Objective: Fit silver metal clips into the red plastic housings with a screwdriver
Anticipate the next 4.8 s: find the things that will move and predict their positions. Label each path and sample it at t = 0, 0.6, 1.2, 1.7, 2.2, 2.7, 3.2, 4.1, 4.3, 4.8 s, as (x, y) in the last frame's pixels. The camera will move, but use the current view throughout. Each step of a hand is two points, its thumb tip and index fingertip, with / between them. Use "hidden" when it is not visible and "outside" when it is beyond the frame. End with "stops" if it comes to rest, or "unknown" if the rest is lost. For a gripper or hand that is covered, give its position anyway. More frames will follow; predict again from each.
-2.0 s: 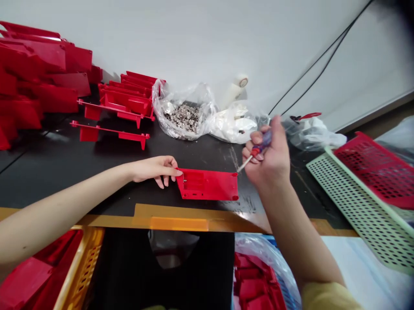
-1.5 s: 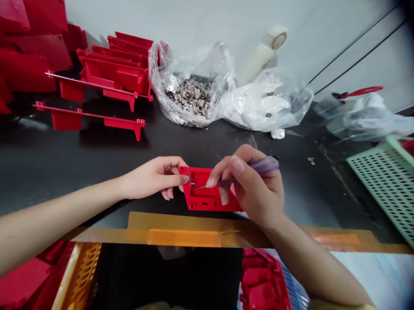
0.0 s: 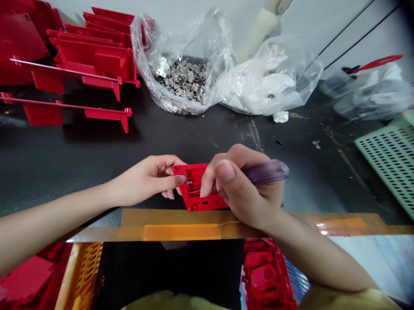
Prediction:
red plastic housing: (211, 189) (211, 189) (212, 189) (218, 188) (219, 188) (217, 187) (220, 186) stops
purple-handled screwdriver: (238, 179) (237, 182) (234, 173) (234, 171) (231, 175) (234, 181) (231, 181) (234, 185) (235, 184) (228, 173)
right hand: (208, 173)/(225, 193) (208, 173)/(222, 199) (205, 161)/(220, 190) (197, 167)/(225, 188) (191, 161)/(224, 189) (193, 169)/(214, 196) (193, 171)/(215, 195) (194, 169)/(220, 198) (198, 169)/(223, 197) (199, 160)/(214, 193)

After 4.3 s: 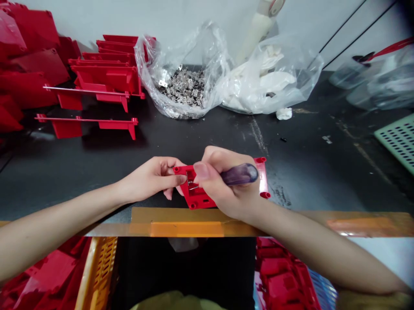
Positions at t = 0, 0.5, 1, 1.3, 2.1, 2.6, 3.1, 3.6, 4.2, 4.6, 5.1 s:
purple-handled screwdriver: (224, 178) (220, 170) (221, 172) (218, 175) (223, 169) (222, 169) (226, 162) (230, 157) (213, 166) (211, 166) (213, 160)
left hand: (191, 180)/(187, 182) (190, 181)/(185, 183) (189, 179)/(187, 182) (190, 178)/(190, 181) (189, 178)/(188, 183) (190, 179)/(187, 183) (192, 179)/(190, 182) (190, 179)/(195, 182) (185, 185)/(178, 190) stops
right hand: (189, 166)/(215, 191) (191, 159)/(208, 188) (189, 163)/(207, 190) (181, 169)/(205, 192) (194, 155)/(209, 186) (192, 158)/(207, 187) (209, 138)/(216, 174) (205, 128)/(222, 165) (176, 157)/(201, 180) (169, 165)/(204, 183) (175, 154)/(199, 179)

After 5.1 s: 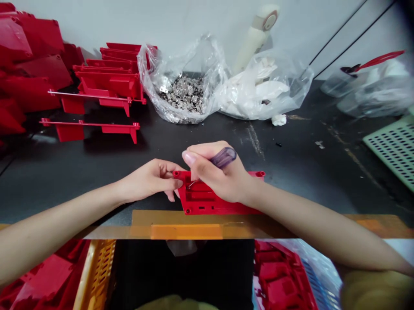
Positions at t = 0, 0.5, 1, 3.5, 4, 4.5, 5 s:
purple-handled screwdriver: (212, 165) (213, 163) (212, 165) hidden (212, 164) (212, 162) (225, 138)
left hand: (186, 188)/(181, 191) (163, 162)/(161, 169) (166, 164)/(166, 170) (183, 175)/(179, 185) (184, 175)/(178, 184) (183, 177)/(177, 186) (180, 164)/(175, 170)

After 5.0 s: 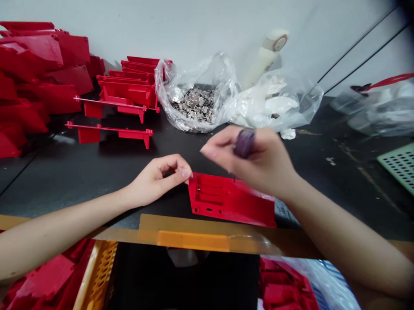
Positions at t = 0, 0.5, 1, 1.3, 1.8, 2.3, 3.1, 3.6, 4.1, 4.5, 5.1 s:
red plastic housing: (232, 199) (231, 203) (231, 206) stops
purple-handled screwdriver: (241, 152) (224, 169) (225, 179) (224, 178) (225, 182) (226, 182) (225, 175) (225, 177) (226, 179) stops
left hand: (192, 172)/(186, 178) (193, 184)/(190, 185) (194, 191)/(188, 190) (193, 191)/(188, 189) (195, 191)/(191, 188) (195, 191)/(189, 191) (193, 193)/(197, 191) (194, 226)/(199, 193) (199, 237)/(206, 186) (199, 237)/(204, 193) (198, 237)/(206, 191)
right hand: (207, 150)/(207, 159) (190, 165)/(212, 184) (187, 181)/(220, 190) (186, 191)/(216, 193) (187, 186)/(220, 196) (189, 182)/(224, 194) (195, 169)/(228, 187) (193, 180)/(227, 191) (192, 182)/(225, 193) stops

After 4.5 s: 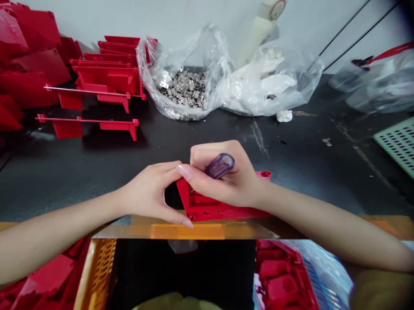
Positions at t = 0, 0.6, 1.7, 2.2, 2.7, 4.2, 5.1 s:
purple-handled screwdriver: (214, 170) (214, 170) (216, 169) (219, 170) (216, 174) (218, 159) (221, 144)
right hand: (175, 176)/(215, 185) (174, 173)/(216, 182) (176, 174)/(216, 182) (178, 172)/(218, 184) (175, 174)/(219, 185) (176, 164)/(215, 171) (192, 126)/(211, 159)

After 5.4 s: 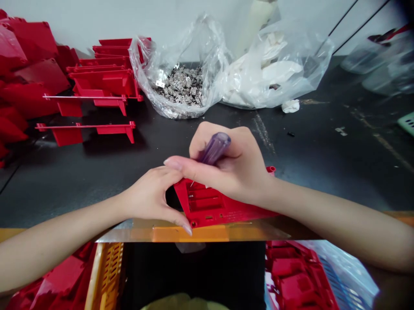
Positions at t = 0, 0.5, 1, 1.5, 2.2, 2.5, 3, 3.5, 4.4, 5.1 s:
red plastic housing: (226, 200) (225, 200) (225, 199) (225, 199) (225, 200) (229, 198) (203, 175) (217, 198) (198, 195) (196, 184)
purple-handled screwdriver: (210, 155) (210, 157) (209, 158) (209, 156) (208, 158) (261, 125) (341, 200) (256, 198) (258, 174) (237, 199)
left hand: (193, 232)/(194, 187) (193, 227)/(199, 183) (193, 235)/(196, 185) (196, 231)/(190, 188) (194, 235)/(198, 184) (197, 210)/(195, 188) (178, 179)/(176, 170) (196, 229)/(223, 212) (196, 231)/(198, 194) (196, 219)/(194, 183)
right hand: (169, 165)/(204, 171) (174, 159)/(206, 174) (174, 159)/(208, 177) (176, 152)/(206, 174) (174, 156)/(203, 179) (254, 67)/(244, 127) (361, 144)/(328, 188) (265, 169)/(252, 192) (265, 172)/(256, 172) (237, 208)/(229, 198)

